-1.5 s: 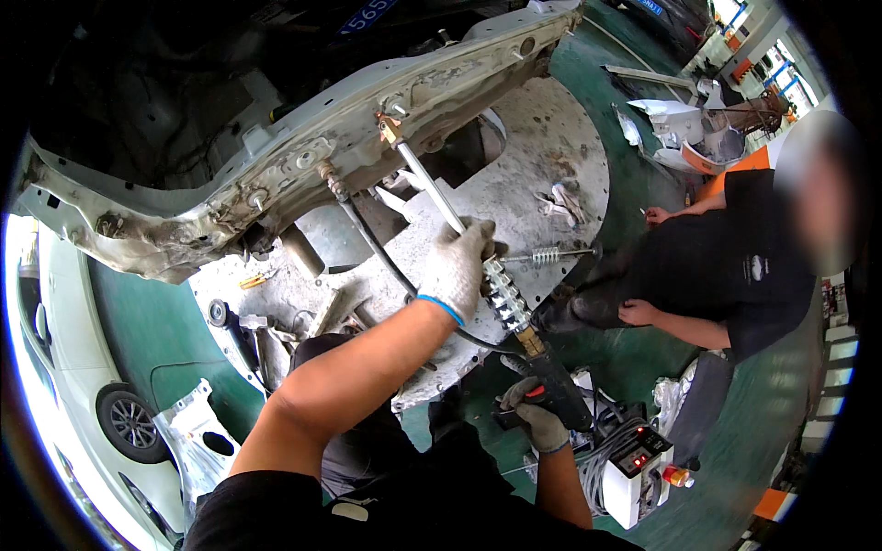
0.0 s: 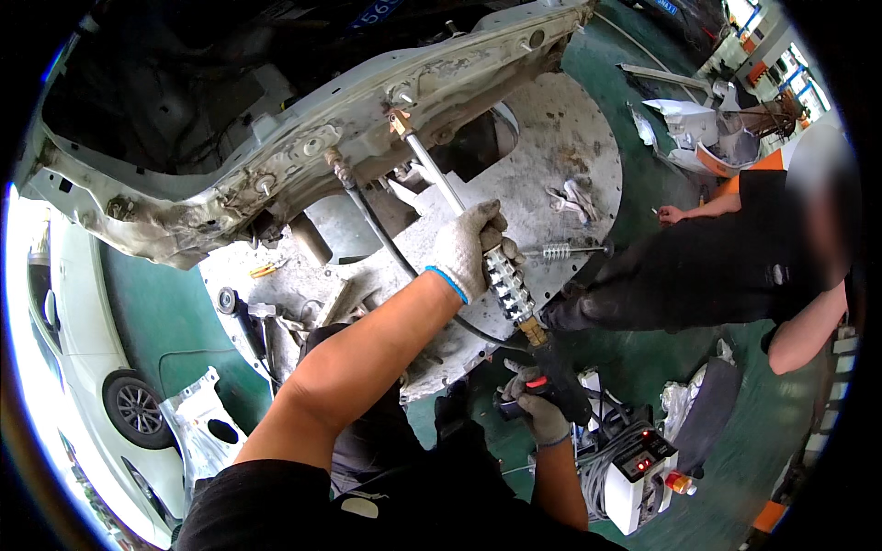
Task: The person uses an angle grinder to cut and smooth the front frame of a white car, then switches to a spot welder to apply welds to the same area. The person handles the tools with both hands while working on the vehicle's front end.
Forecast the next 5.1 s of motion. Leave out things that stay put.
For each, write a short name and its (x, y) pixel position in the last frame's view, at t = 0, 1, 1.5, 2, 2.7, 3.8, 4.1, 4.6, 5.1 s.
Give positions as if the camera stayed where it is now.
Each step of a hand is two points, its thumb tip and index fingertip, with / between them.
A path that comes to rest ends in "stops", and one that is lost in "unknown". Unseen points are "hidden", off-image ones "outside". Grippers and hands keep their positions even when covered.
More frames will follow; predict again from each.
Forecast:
black spot welder gun with red trigger: (558, 380) (576, 395) (576, 381) (578, 386) (598, 390) (627, 377) (636, 372) (627, 369) (624, 368)
chrome slide hammer with copper tip: (482, 245) (496, 256) (499, 238) (497, 236) (493, 207) (521, 222) stops
left hand: (494, 205)/(498, 220) (507, 206)/(516, 230) (513, 188)/(519, 209) (509, 183)/(518, 205) (485, 138)/(494, 161) (534, 164)/(535, 186) (535, 157)/(531, 183) (532, 159)/(528, 185) (527, 159)/(527, 184)
right hand: (520, 400)/(523, 380) (533, 409)/(539, 396) (534, 411)/(540, 387) (538, 423)/(540, 401) (552, 426)/(552, 400) (597, 385)/(599, 371) (594, 383)/(599, 362) (595, 369)/(607, 351) (599, 366)/(612, 348)

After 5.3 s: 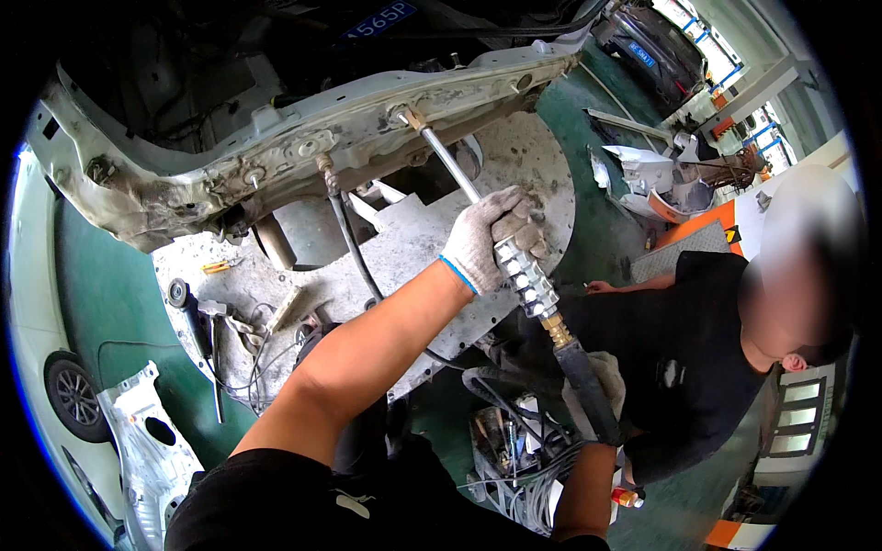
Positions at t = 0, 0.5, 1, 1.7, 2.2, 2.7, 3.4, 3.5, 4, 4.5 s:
black spot welder gun with red trigger: (584, 384) (574, 377) (578, 383) (602, 397) (575, 397) (579, 388) (584, 398) (585, 397) (583, 434) (523, 423)
chrome slide hammer with copper tip: (500, 240) (496, 237) (500, 241) (526, 276) (505, 257) (503, 247) (497, 244) (496, 236) (527, 304) (458, 300)
left hand: (510, 188)/(506, 212) (509, 188)/(513, 208) (508, 198)/(516, 209) (539, 235)/(544, 249) (522, 212)/(531, 225) (512, 200)/(520, 209) (510, 189)/(513, 204) (499, 171)/(506, 187) (548, 270)/(552, 286) (474, 264)/(481, 268)
right hand: (570, 377)/(580, 366) (564, 372)/(571, 360) (557, 378)/(567, 366) (569, 390)/(583, 377) (539, 398)/(552, 380) (538, 392)/(548, 377) (553, 398)/(567, 375) (554, 399)/(568, 376) (546, 441)/(556, 422) (480, 444)/(481, 428)

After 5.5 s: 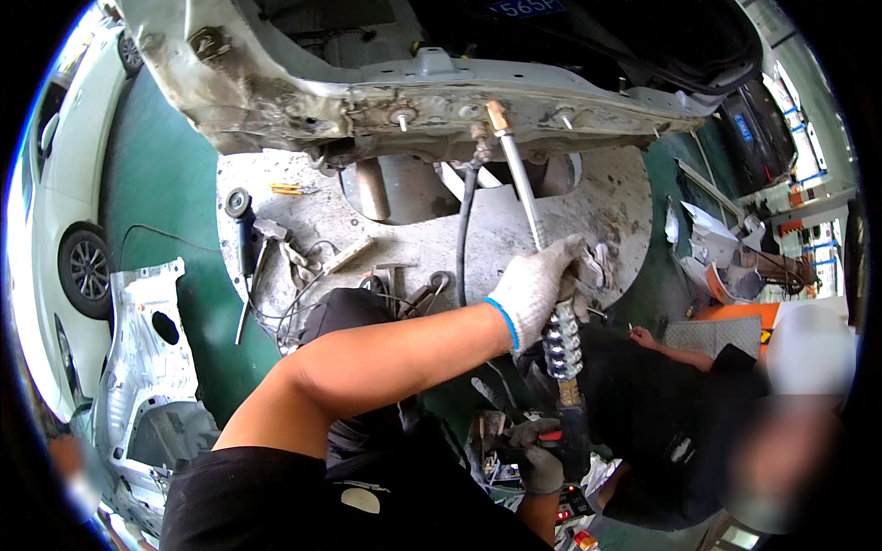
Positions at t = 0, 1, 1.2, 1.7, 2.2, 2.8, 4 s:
black spot welder gun with red trigger: (575, 437) (487, 440) (482, 448) (483, 411) (503, 384) (491, 410) (500, 436)
chrome slide hammer with copper tip: (554, 295) (451, 360) (427, 329) (498, 311) stops
left hand: (574, 239)/(581, 271) (441, 355)/(435, 336) (417, 324)/(425, 309) (471, 396)/(473, 386) (493, 398)/(510, 383) (481, 430)/(503, 413) (513, 449)/(527, 425)
right hand: (527, 449)/(534, 431) (477, 449)/(464, 444) (471, 457)/(457, 450) (483, 431)/(472, 424) (531, 482)/(542, 485) (539, 498)/(544, 498) (490, 439)/(476, 426)

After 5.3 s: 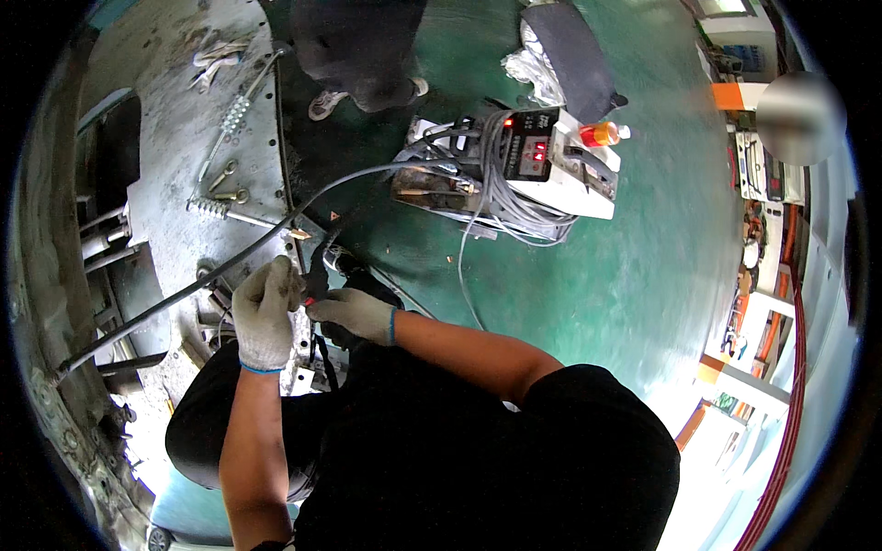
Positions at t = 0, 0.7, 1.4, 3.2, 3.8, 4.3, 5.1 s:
black spot welder gun with red trigger: (306, 292) (305, 295) (300, 290) (275, 297) (296, 238) (286, 246) (255, 302)
left hand: (279, 258)/(298, 279) (277, 254)/(294, 283) (281, 254)/(295, 284) (224, 246)/(232, 253) (84, 443)/(76, 459) (80, 439)/(73, 456) unknown
right hand: (308, 311)/(315, 319) (304, 310)/(307, 316) (303, 306)/(307, 312) (290, 290)/(291, 306) (297, 231)/(296, 260) (294, 249)/(291, 266) (257, 304)/(262, 312)

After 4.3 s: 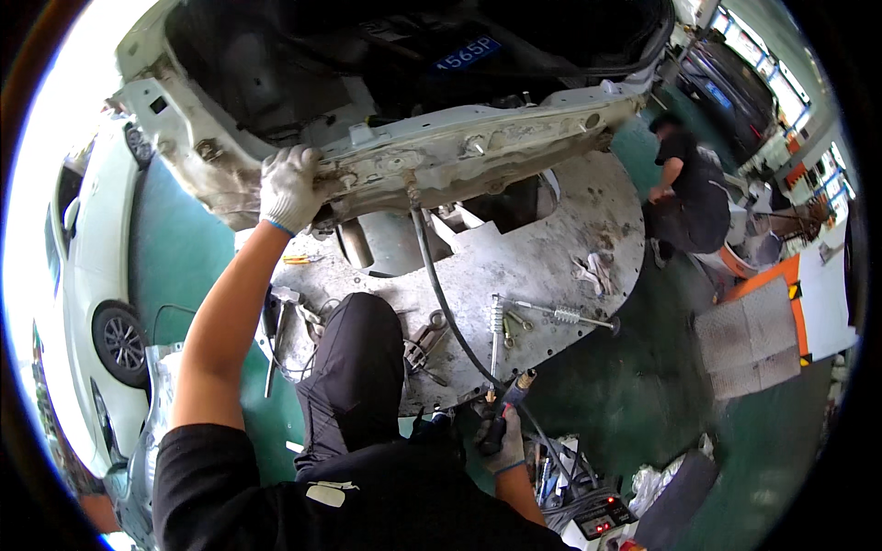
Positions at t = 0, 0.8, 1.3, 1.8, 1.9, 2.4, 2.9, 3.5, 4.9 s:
black spot welder gun with red trigger: (507, 404) (463, 389) (462, 386) (550, 389) (558, 389) (630, 425) (597, 397) (610, 387) (590, 342)
left hand: (333, 184)/(313, 158) (329, 195)/(320, 156) (332, 211)/(323, 161) (327, 224)/(324, 167) (329, 227)/(327, 168) (327, 220)/(326, 166) (329, 215)/(325, 171) (326, 199)/(324, 168) (369, 119)/(376, 91)
right hand: (507, 410)/(492, 410) (466, 394)/(453, 394) (463, 395)/(453, 395) (523, 395)/(518, 394) (531, 397)/(525, 396) (617, 422)/(607, 426) (591, 395)/(587, 391) (604, 390)/(595, 395) (581, 354)/(575, 359)

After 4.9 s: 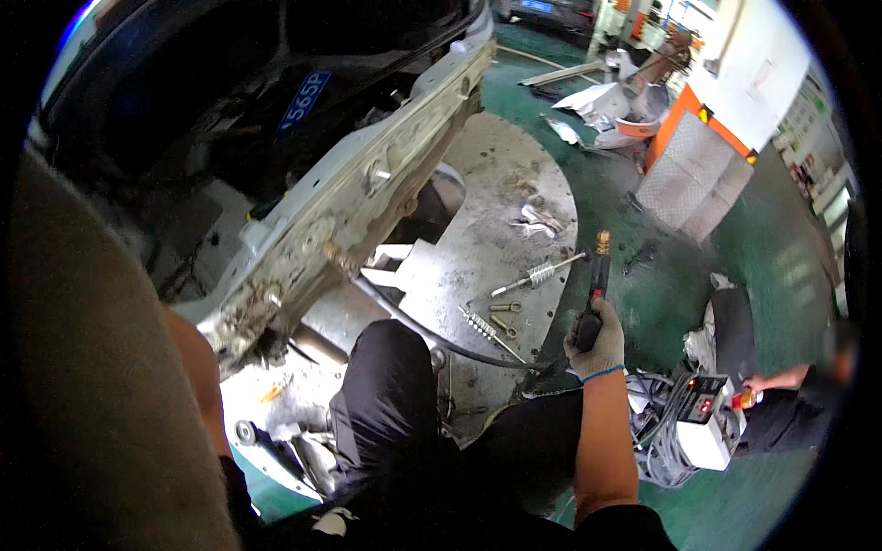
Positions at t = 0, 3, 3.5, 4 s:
black spot welder gun with red trigger: (598, 284) (589, 296) (583, 294) (578, 294)
right hand: (598, 300)/(595, 307) (579, 313)/(564, 321) (572, 313)/(556, 324) (569, 312)/(553, 320)

